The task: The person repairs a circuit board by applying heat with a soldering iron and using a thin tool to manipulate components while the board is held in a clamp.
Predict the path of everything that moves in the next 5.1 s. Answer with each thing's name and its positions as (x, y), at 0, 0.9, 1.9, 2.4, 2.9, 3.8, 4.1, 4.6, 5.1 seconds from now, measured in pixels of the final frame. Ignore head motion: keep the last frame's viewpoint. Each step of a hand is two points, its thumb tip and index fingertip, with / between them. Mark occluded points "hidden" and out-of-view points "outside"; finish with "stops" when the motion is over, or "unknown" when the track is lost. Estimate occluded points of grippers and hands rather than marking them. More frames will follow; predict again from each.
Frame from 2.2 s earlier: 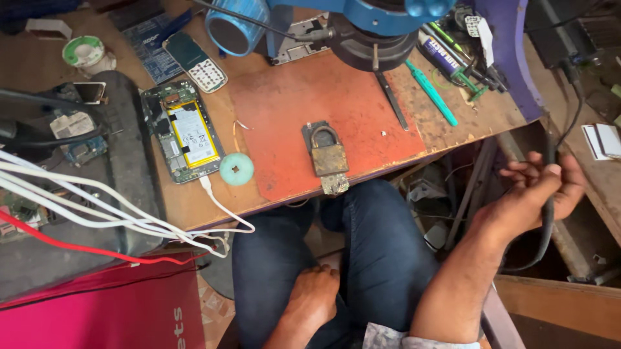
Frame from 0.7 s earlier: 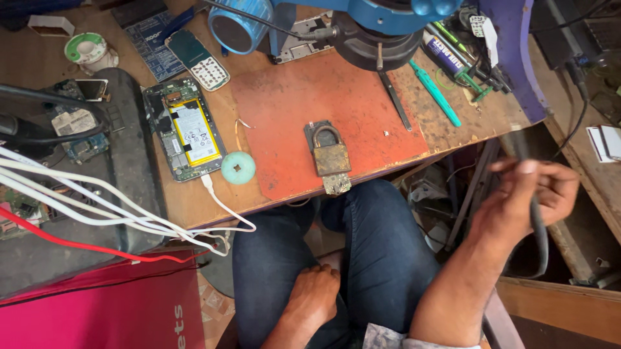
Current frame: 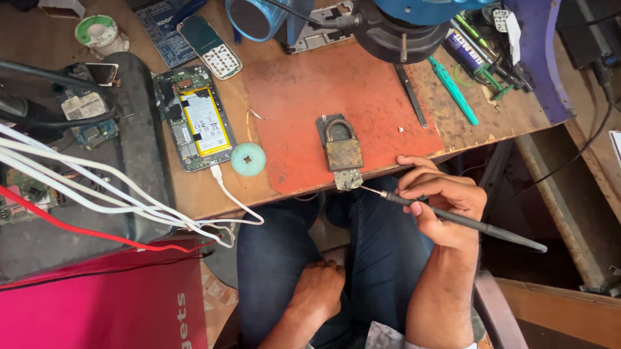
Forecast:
soldering iron with dark handle: (439, 212) (437, 212) (437, 213) (437, 213) (434, 215) (434, 215) (436, 214) (462, 202) (460, 193)
right hand: (408, 203)/(407, 194) (401, 198)/(401, 191) (402, 197)/(401, 192) (403, 201)/(402, 194) (400, 205)/(398, 197) (400, 202)/(398, 196) (402, 203)/(400, 197) (432, 185)/(431, 179) (438, 162)/(439, 158)

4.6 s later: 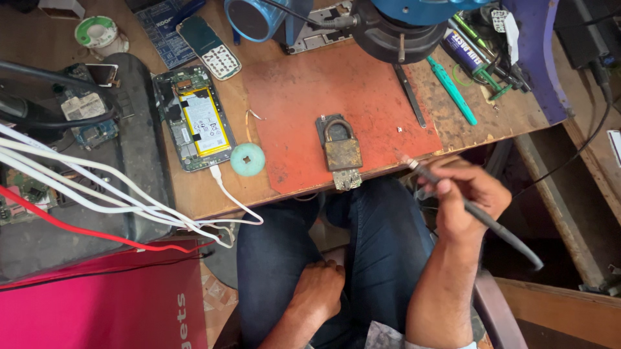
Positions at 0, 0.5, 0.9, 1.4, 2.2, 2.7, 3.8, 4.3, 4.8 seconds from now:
tiny silver connector: (400, 129) (398, 135) (395, 136) (392, 136) (393, 138) (393, 140) hidden hidden hidden
left hand: (330, 294)/(335, 277) (330, 293)/(335, 278) (331, 294)/(336, 278) (331, 293)/(336, 278) (332, 293)/(336, 278) (332, 292)/(337, 277) (333, 282)/(339, 270) stops
right hand: (433, 185)/(432, 179) (438, 162)/(439, 158) (439, 164)/(440, 159) (433, 167)/(434, 161) (435, 167)/(436, 160) (442, 162)/(438, 163) outside outside (480, 127)/(475, 115)

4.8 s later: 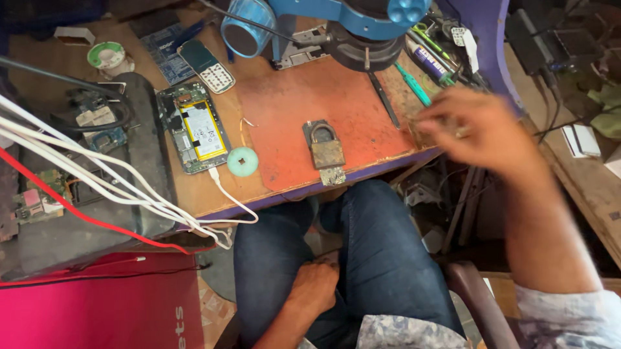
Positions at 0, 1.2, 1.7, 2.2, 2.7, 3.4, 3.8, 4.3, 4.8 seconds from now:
right hand: (439, 129)/(433, 119) (342, 191)/(340, 181) stops

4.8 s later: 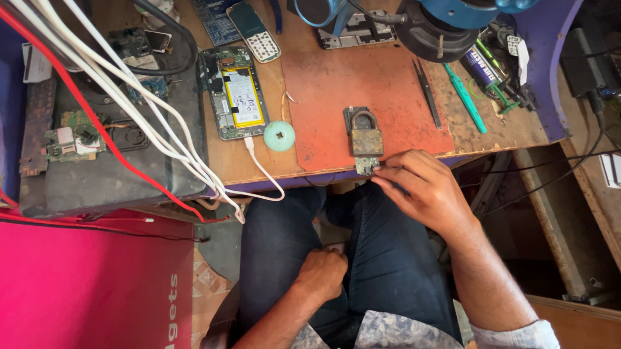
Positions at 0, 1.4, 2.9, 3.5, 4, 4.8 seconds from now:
left hand: (333, 277)/(338, 265) (332, 279)/(337, 266) (330, 279)/(336, 267) (347, 312)/(311, 290) (60, 75)/(6, 67) outside
right hand: (376, 182)/(382, 170) (377, 182)/(384, 171) (412, 178)/(419, 152) (425, 216)/(430, 204) (404, 203)/(407, 185) (410, 208)/(414, 188)

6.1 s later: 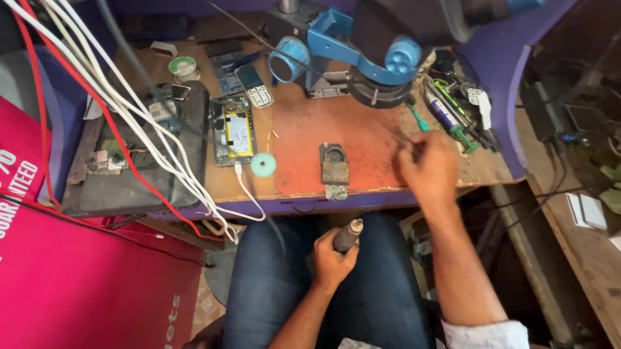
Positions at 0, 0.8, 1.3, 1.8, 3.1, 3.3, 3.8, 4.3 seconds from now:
black tweezers: (411, 144) (422, 173) (405, 183) stops
hot air gun with black cord: (346, 238) (338, 225) (340, 221) stops
left hand: (357, 240)/(349, 236) (348, 229)/(338, 221) (348, 226)/(333, 212) stops
right hand: (407, 146)/(417, 140) (396, 172)/(398, 164) (376, 186)/(381, 180) stops

